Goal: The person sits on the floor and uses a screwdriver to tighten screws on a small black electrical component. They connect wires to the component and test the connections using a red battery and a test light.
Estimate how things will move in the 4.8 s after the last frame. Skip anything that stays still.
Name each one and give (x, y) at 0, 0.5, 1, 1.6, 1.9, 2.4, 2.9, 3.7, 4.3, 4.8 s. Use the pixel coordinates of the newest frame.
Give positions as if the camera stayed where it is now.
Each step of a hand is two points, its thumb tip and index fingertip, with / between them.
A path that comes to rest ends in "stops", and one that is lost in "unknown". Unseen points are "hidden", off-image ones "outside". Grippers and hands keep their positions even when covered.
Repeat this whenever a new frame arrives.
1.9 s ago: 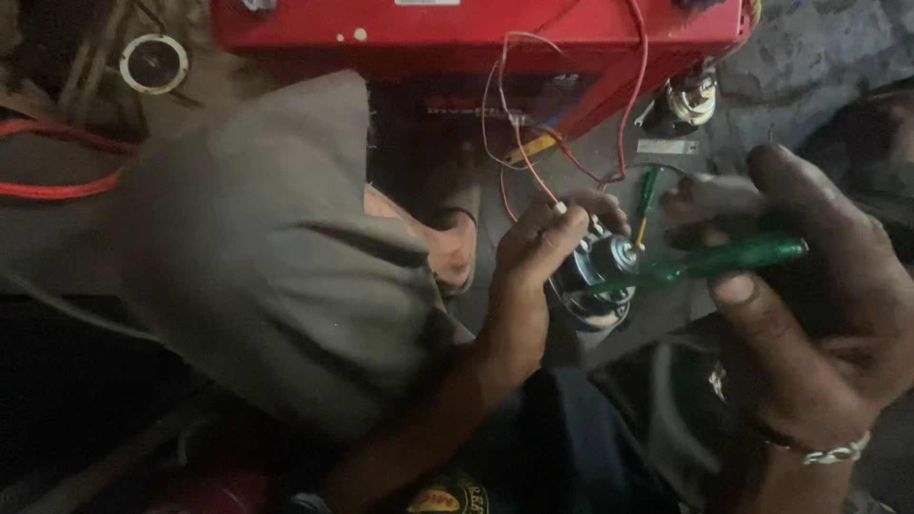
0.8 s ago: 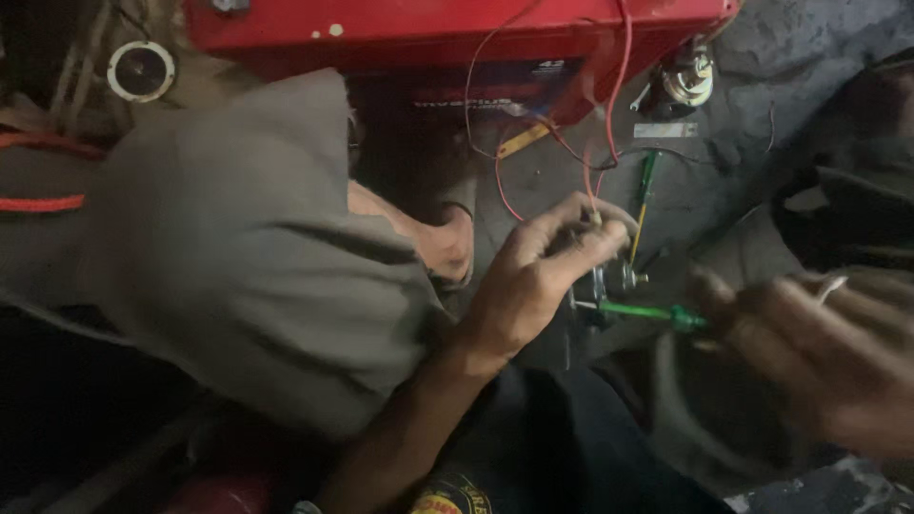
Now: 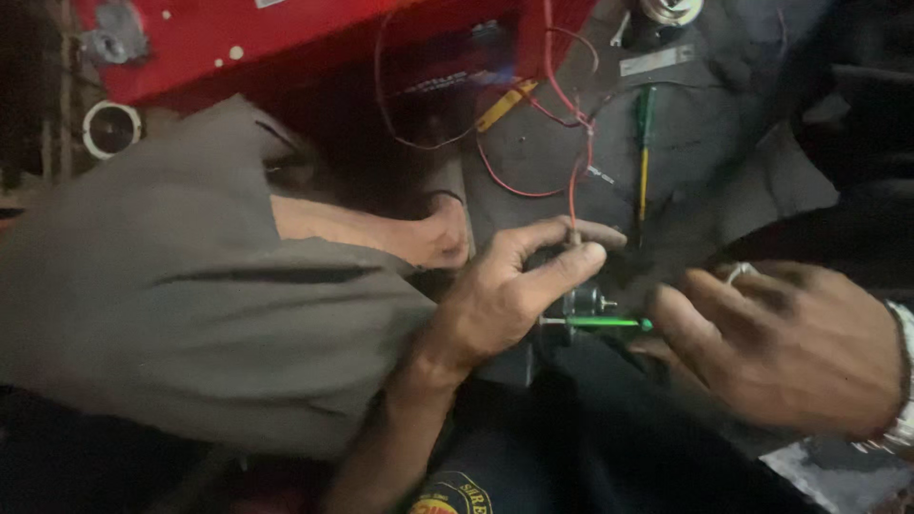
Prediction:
black electric horn: (574, 307) (568, 327) (587, 286) (631, 255) (645, 236) (614, 350) (617, 359) (619, 358) (613, 349) (611, 343)
small green tester screwdriver: (631, 324) (603, 347) (690, 139) (633, 154) stops
black and red test wire: (650, 84) (650, 84) (650, 84) (631, 90) (692, 57) (695, 196) (707, 211) (710, 216) (706, 218) (702, 215)
thin red wire with white connector: (573, 193) (579, 217) (534, 165) (581, 156) (597, 132) (591, 211) (598, 218) (600, 216) (593, 211) (589, 208)
left hand: (596, 250)/(622, 244) (598, 272)/(612, 275) (569, 217)/(587, 211) (599, 239)/(624, 212) (638, 251)/(645, 179) (597, 365)/(638, 277) (597, 365)/(638, 266) (599, 363)/(643, 259) (582, 351)/(629, 254) (581, 346)/(624, 253)
right hand: (654, 364)/(681, 316) (616, 371)/(652, 382) (708, 148)/(711, 165) (752, 30)/(784, 9) (826, 34)/(820, 13) (733, 304)/(744, 288) (713, 297)/(716, 284) (723, 297)/(731, 284) (713, 311)/(690, 279) (705, 305)/(689, 278)

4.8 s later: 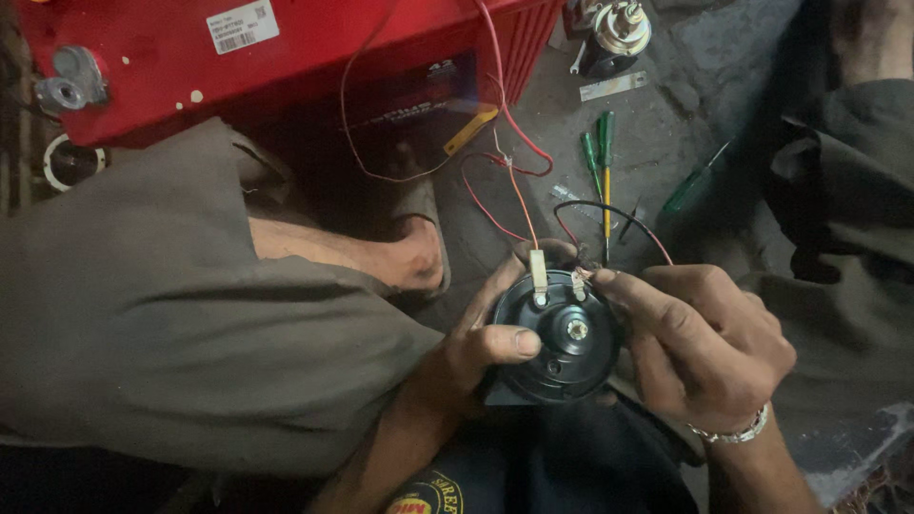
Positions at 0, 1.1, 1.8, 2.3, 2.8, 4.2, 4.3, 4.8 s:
black electric horn: (557, 337) (576, 343) (597, 255) (597, 209) (576, 167) (511, 180) stops
green screwdriver with steel shaft: (694, 178) (694, 178) (694, 178) (694, 178) (711, 169) (795, 182) (791, 177) (741, 144)
black and red test wire: (600, 204) (593, 188) (661, 142) (647, 162) (596, 174) (643, 178) (635, 158) (647, 139)
thin red wire with white connector: (524, 210) (580, 241) (630, 192) (591, 142) hidden (551, 210) stops
left hand: (522, 341)/(567, 251) (572, 341)/(576, 247) (566, 225)/(605, 208) (583, 200)/(588, 163) (609, 207)/(593, 180) (516, 191)/(514, 184) stops
right hand: (638, 293)/(616, 267) (667, 255)/(658, 249) (670, 207)/(671, 183) (653, 192)/(664, 162) (715, 160)/(703, 156) (805, 181)/(818, 154) (769, 178)/(805, 141) (750, 200)/(807, 102)

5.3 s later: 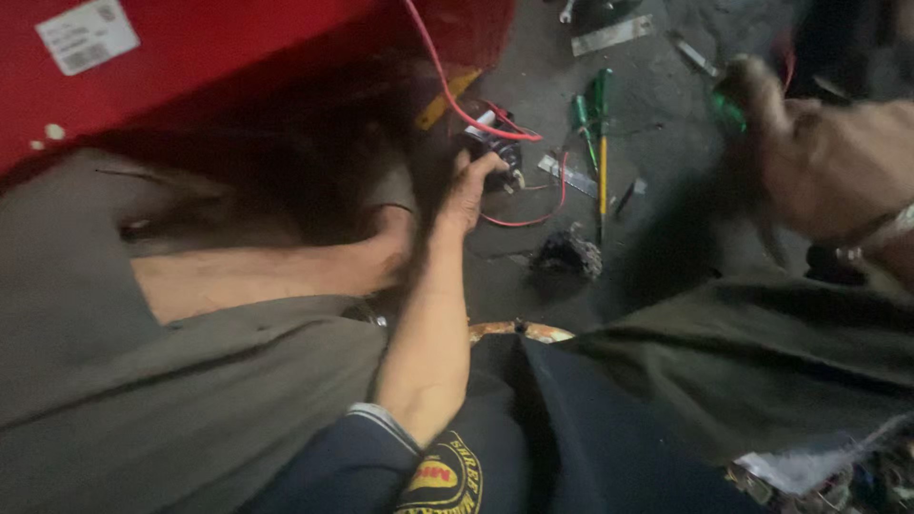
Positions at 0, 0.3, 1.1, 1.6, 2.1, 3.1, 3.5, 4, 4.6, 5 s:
green screwdriver with steel shaft: (721, 93) (679, 144) (555, 181) (549, 179) (551, 177) (546, 172) (537, 188) stops
thin red wire with white connector: (537, 187) (541, 187) (536, 193) (535, 192) (533, 195) (532, 196) (515, 197) (515, 194) (517, 205) (514, 205)
left hand: (497, 162)/(493, 148) (503, 163)/(491, 141) (505, 163)/(499, 152) (504, 161)/(502, 152) (505, 161)/(500, 150) (514, 145)/(508, 142) (513, 150)/(493, 138) (513, 137)/(486, 132) (512, 138)/(493, 132) (508, 135)/(477, 137)
right hand: (768, 144)/(764, 48) (679, 178)/(711, 150) (557, 205)/(564, 184) (558, 209)/(567, 173) (557, 193)/(567, 178) (552, 196)/(566, 192) (547, 203)/(559, 202) (553, 203)/(565, 198) (550, 194)/(555, 199) (550, 191)/(560, 199)

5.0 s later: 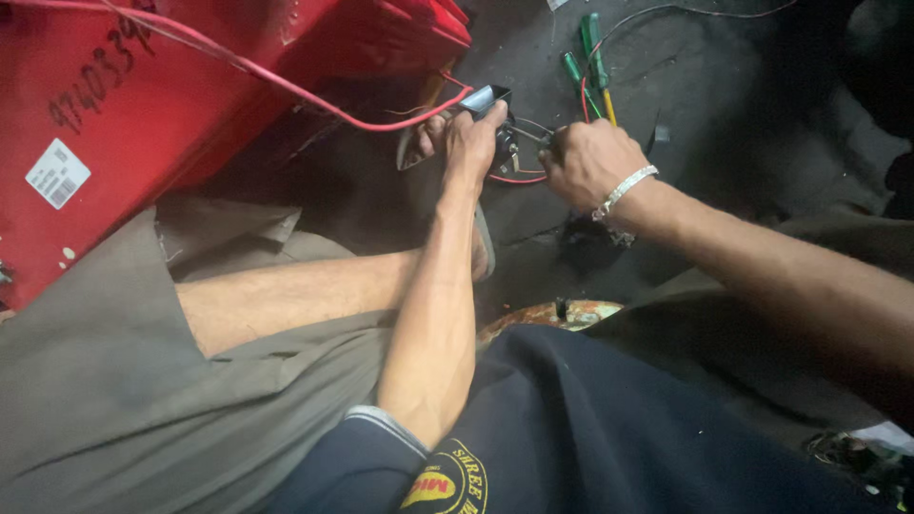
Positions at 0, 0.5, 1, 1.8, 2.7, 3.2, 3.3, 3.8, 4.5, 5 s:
green screwdriver with steel shaft: (544, 141) (551, 138) (543, 129) (538, 133) (541, 115) (553, 117) (540, 117) (528, 113) (533, 123) (558, 128)
thin red wire with white connector: (531, 171) (536, 168) (537, 157) hidden (540, 152) (546, 155) (541, 154) (541, 158) (549, 167) (550, 163)
right hand: (545, 153)/(563, 157) (554, 120)/(555, 142) (552, 149)/(562, 118) (534, 140)/(554, 158) (555, 135)/(571, 124) (560, 129)/(570, 120) (557, 136)/(564, 121) (564, 123)/(565, 100) (577, 129)/(561, 115) (563, 139)/(566, 124)

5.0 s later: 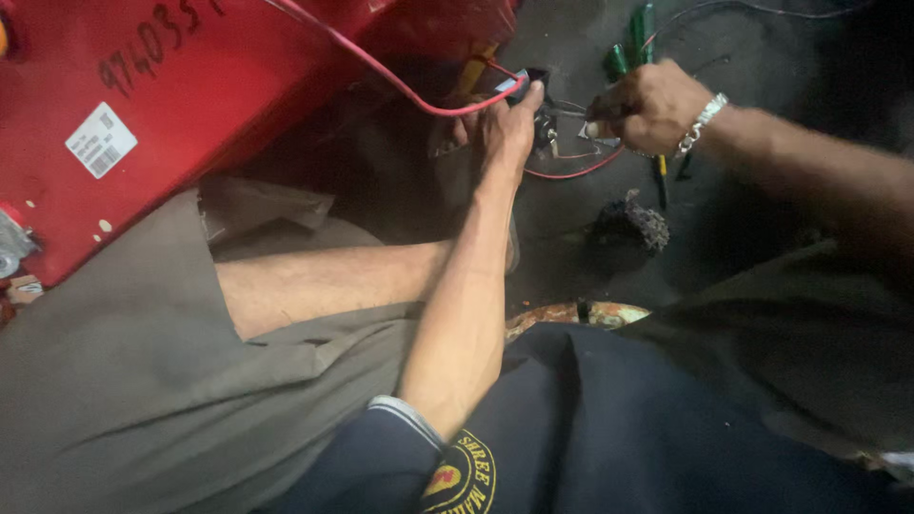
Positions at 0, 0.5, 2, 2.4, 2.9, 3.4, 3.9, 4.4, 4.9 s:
black electric horn: (536, 113) (529, 113) (541, 100) (542, 92) (547, 95) (538, 101) (541, 89) stops
green screwdriver with steel shaft: (588, 119) (578, 135) (638, 126) (658, 113) (686, 95) (718, 74) stops
green screwdriver with yellow shaft: (647, 50) (647, 50) (647, 50) (647, 50) (670, 104) (676, 204) (556, 238) (543, 239) (553, 223)
left hand: (542, 90)/(502, 82) (530, 82)/(494, 84) (524, 72)/(500, 81) (532, 66)/(506, 88) (535, 66)/(514, 87) (530, 71)/(527, 96) (557, 95)/(511, 85) (569, 123)/(529, 80) (564, 115)/(534, 82)
right hand: (592, 130)/(595, 115) (585, 121)/(568, 145) (634, 88)/(629, 92) (671, 54)/(694, 21) (668, 39)/outside (742, 197)/(776, 193) (677, 227)/(698, 193) (670, 224)/(692, 192) (669, 217)/(688, 182)

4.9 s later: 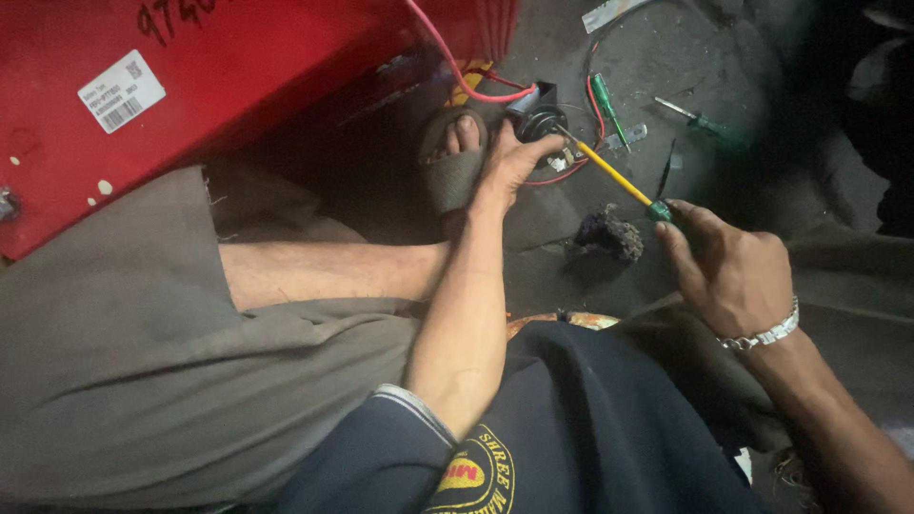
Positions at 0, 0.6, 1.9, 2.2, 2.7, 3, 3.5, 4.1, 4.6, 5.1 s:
green screwdriver with yellow shaft: (637, 194) (636, 183) (604, 145) (620, 153) (663, 103) outside stops
black and red test wire: (596, 40) (596, 40) (596, 40) (596, 40) (596, 40) (596, 40) (613, 26) (649, 41) stops
left hand: (561, 141)/(530, 111) (559, 139)/(525, 108) (566, 131)/(502, 109) (567, 129)/(508, 110) (554, 131)/(510, 111) (555, 126)/(519, 101) (553, 131)/(517, 102) (557, 120)/(506, 116) (555, 119)/(505, 114) (557, 120)/(523, 109)
right hand: (663, 230)/(676, 203) (669, 218)/(673, 207) (711, 181)/(665, 131) (692, 171)/(669, 149) (721, 128)/(700, 96) (766, 30)/(778, 7) (705, 8)/outside (582, 161)/(583, 156) (576, 163)/(580, 163) (576, 163)/(577, 161)

